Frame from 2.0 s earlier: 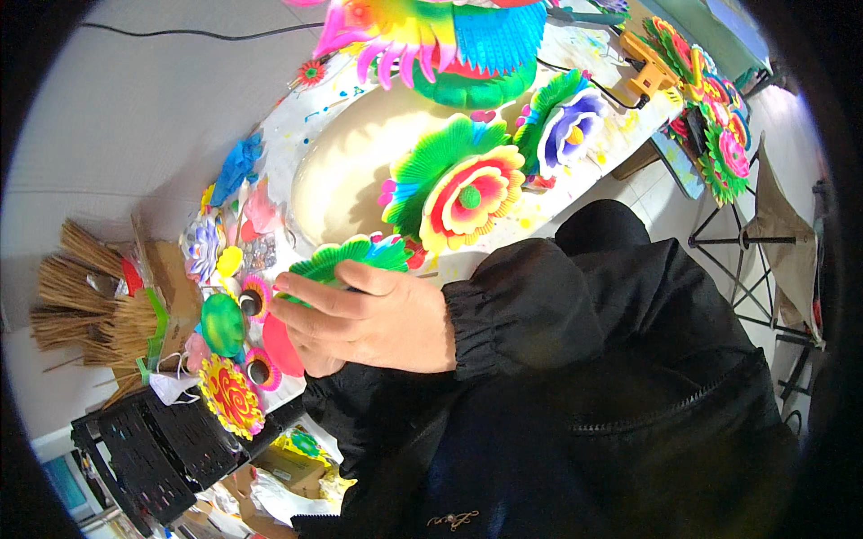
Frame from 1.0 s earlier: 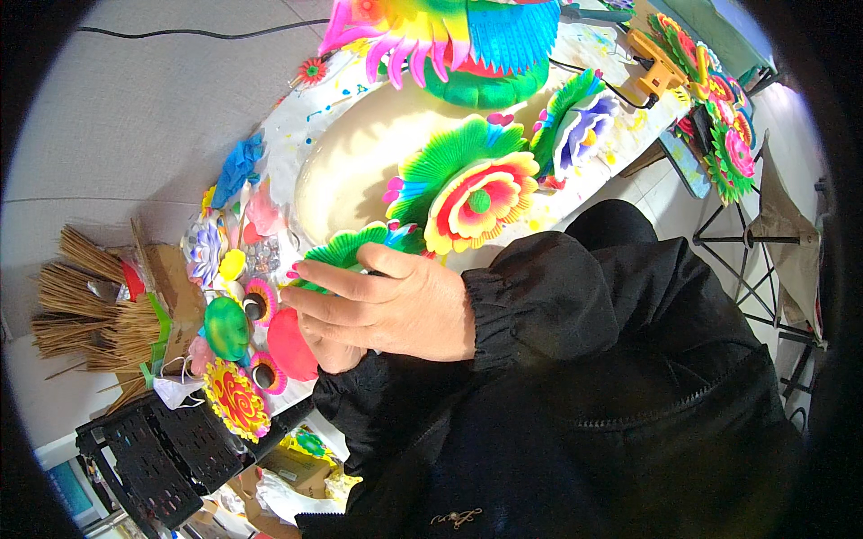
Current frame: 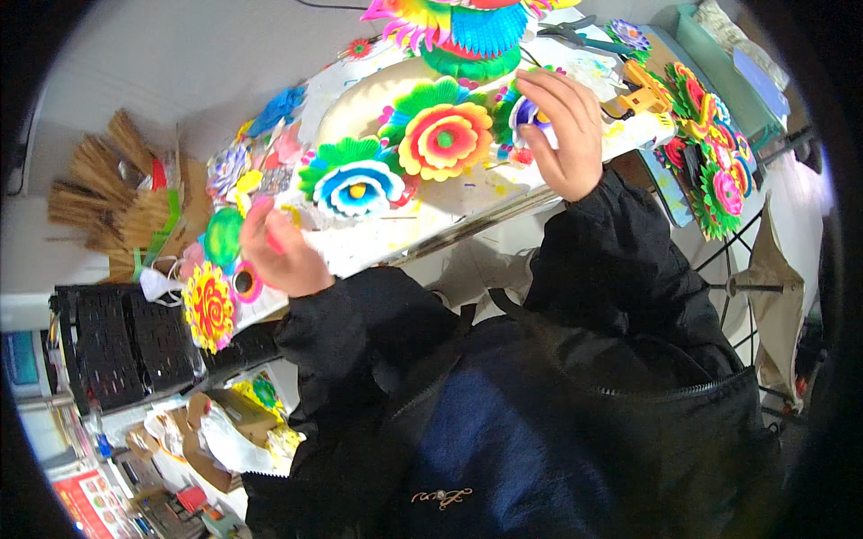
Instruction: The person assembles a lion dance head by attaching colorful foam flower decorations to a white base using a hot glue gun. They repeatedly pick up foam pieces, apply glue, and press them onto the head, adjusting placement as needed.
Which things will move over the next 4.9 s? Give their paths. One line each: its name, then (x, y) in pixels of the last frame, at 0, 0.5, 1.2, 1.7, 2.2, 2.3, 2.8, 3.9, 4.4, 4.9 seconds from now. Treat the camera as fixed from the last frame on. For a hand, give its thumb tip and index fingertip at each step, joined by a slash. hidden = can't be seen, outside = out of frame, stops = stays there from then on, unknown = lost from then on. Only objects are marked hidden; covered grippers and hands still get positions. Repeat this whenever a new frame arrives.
blue and white flower with green leaves: (355, 185) (355, 185) (355, 185) (355, 185) (375, 164) (375, 162) (352, 180) stops
left hand: (289, 207)/(273, 197) (407, 141)/(382, 104) (406, 141)/(384, 107) (346, 171)/(300, 143) (374, 155)/(322, 135) (375, 153)/(323, 134) (332, 186)/(286, 166) unknown
right hand: (514, 126)/(504, 84) (387, 150)/(381, 90) (393, 153)/(387, 92) (397, 143)/(375, 93) (403, 187)/(340, 126) (401, 186)/(340, 125) (475, 123)/(456, 78) (508, 98)/(517, 65) stops

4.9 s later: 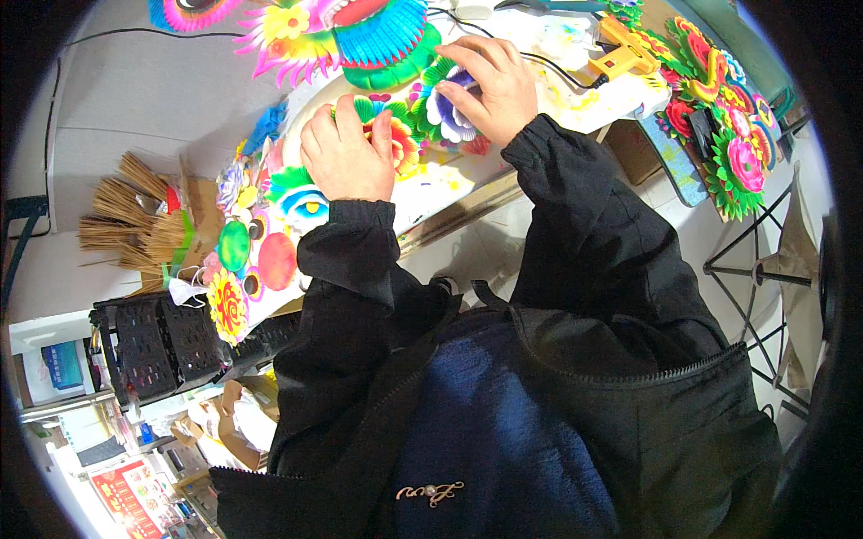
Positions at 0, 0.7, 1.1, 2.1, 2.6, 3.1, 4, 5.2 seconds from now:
colorful lion head sculpture on white base: (371, 81) (371, 81) (371, 81) (371, 81) (371, 81) (371, 81) (383, 95) (365, 88)
left hand: (388, 116)/(349, 99) (254, 160)/(218, 145) (235, 272)/(237, 277) (306, 283)/(307, 286) (315, 300)/(321, 295) (319, 295)/(330, 288) (268, 189)/(302, 162) (245, 208)/(276, 170)
right hand: (444, 86)/(443, 52) (522, 64)/(542, 28) (442, 190)/(431, 189) (397, 168)/(396, 166) (413, 161)/(392, 154) (437, 170)/(425, 167) (513, 34)/(470, 54) (498, 13)/(459, 42)

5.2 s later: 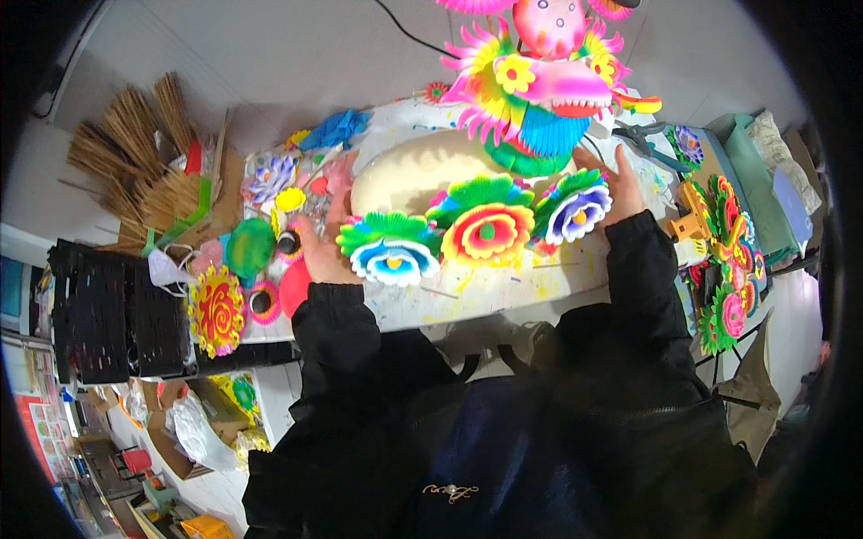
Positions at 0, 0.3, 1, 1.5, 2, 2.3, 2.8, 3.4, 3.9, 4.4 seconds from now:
left hand: (296, 217)/(344, 189) (251, 304)/(273, 284) (258, 331)/(282, 345) (303, 303)/(280, 295) (323, 284)/(287, 256) (313, 272)/(285, 249) (314, 273)/(293, 255) (335, 275)/(314, 255) (324, 283)/(309, 265) (348, 289)/(325, 272)
right hand: (621, 147)/(571, 150) (667, 178)/(639, 166) (513, 313)/(527, 339) (500, 348)/(510, 364) (476, 349)/(473, 354) (493, 343)/(493, 351) (704, 263)/(695, 256) (708, 240)/(700, 234) (705, 250)/(693, 246) (680, 142)/(680, 121)

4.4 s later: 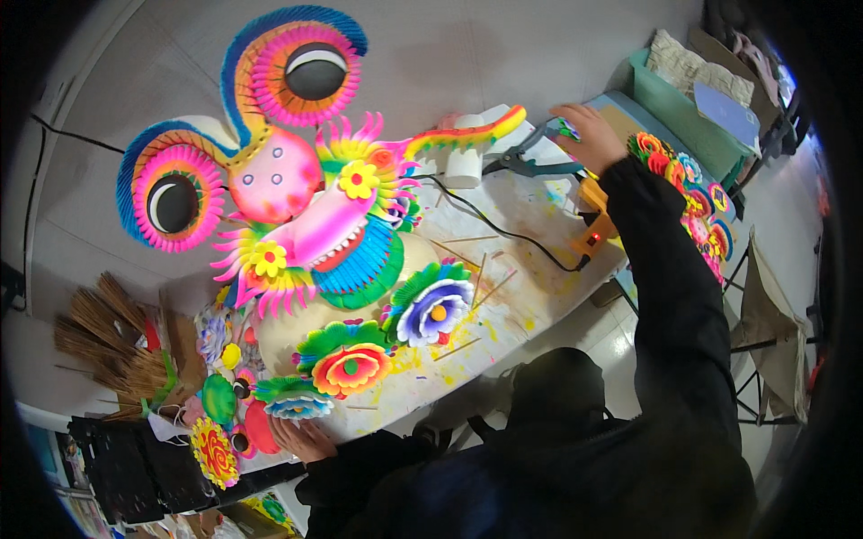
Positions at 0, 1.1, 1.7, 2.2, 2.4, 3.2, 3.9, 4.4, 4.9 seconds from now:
curved yellow and red tail piece: (467, 135) outside (256, 402) (239, 403) (202, 411) (224, 480) (221, 457) (267, 472) (272, 472)
thin wooden stick: hidden hidden hidden hidden (166, 442) (266, 500) (379, 517) (378, 527) (365, 523)
left hand: (302, 416)/(280, 408) (289, 448)/(274, 438) (170, 372)/(171, 371) (128, 397)/(129, 395) (145, 445)/(148, 440) (294, 524)/(287, 499) (273, 521)/(279, 518) (300, 522)/(304, 516) (305, 517)/(302, 510)
right hand: (567, 137)/(557, 114) outside/(543, 482) (295, 461)/(301, 433) (285, 472)/(280, 444) (269, 494)/(245, 460) (306, 532)/(279, 514) (381, 523)/(377, 524) (383, 533)/(375, 534) (370, 528)/(370, 532)

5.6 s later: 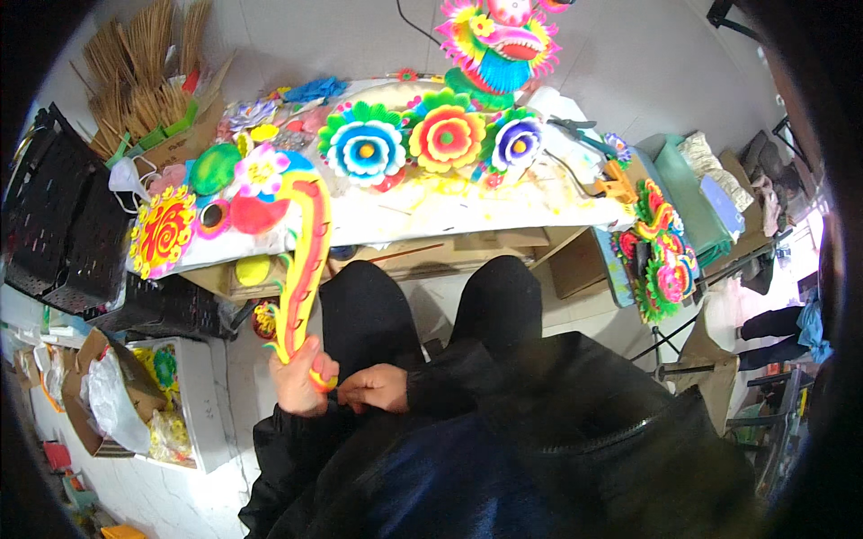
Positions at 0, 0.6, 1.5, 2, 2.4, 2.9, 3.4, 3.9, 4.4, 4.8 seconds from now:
curved yellow and red tail piece: (306, 263) (323, 277) (316, 290) (325, 291) (333, 279) (332, 277) (330, 285) (322, 267) (107, 221) (118, 73)
thin wooden stick: (340, 391) (359, 389) (357, 389) hidden hidden hidden hidden hidden (288, 344) hidden
left hand: (315, 337)/(308, 335) (334, 341)/(330, 344) (327, 332)/(327, 339) (340, 335)/(338, 338) (339, 339)/(339, 342) (339, 342)/(337, 342) (342, 336)/(342, 344) (336, 337)/(331, 328) (173, 327)/(178, 291) (156, 184)/(177, 153)
right hand: (345, 399)/(338, 402) (358, 395)/(353, 401) (357, 394)/(354, 403) (361, 394)/(360, 403) (361, 393)/(359, 401) (363, 399)/(364, 409) (366, 394)/(368, 404) (354, 397)/(348, 402) (474, 288)/(462, 283) (604, 163)/(601, 133)

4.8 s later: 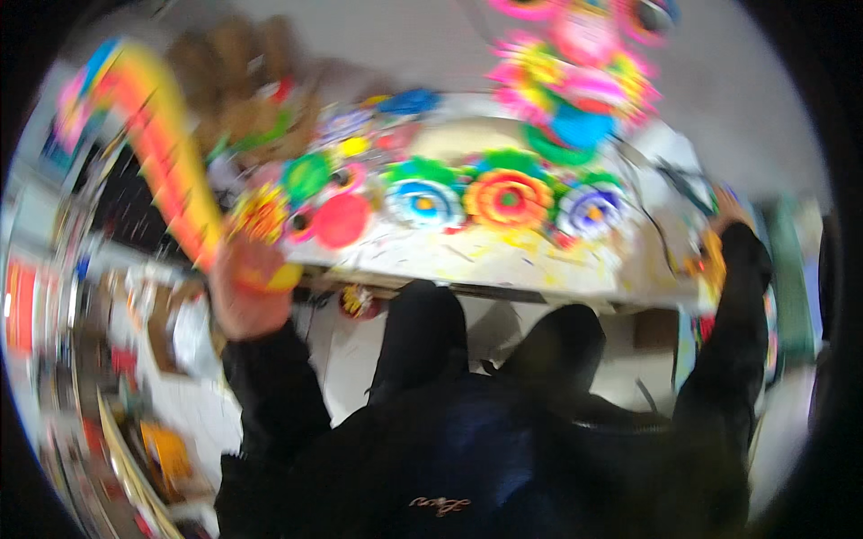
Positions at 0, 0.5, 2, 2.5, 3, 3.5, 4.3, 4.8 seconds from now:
curved yellow and red tail piece: (169, 162) (185, 138) (185, 245) (184, 329) (191, 322) (190, 318) (259, 235) (355, 178)
thin wooden stick: hidden hidden (285, 326) (286, 366) (290, 364) (291, 361) (295, 344) (343, 265)
teal-handled shears: (688, 186) (675, 175) (384, 347) (338, 378) (347, 377) (350, 374) (386, 342) (397, 336)
left hand: (217, 247)/(233, 218) (219, 225)/(235, 199) (227, 257)/(237, 243) (218, 335)/(223, 333) (225, 331)/(229, 330) (224, 325)/(229, 323) (271, 277)/(277, 272) (349, 202)/(347, 196)
right hand: (709, 221)/(713, 184) (695, 203)/(689, 165) (434, 392)/(413, 357) (380, 404)/(363, 386) (390, 406)/(369, 387) (391, 401)/(372, 384) (420, 380)/(411, 361) (437, 376)/(428, 348)

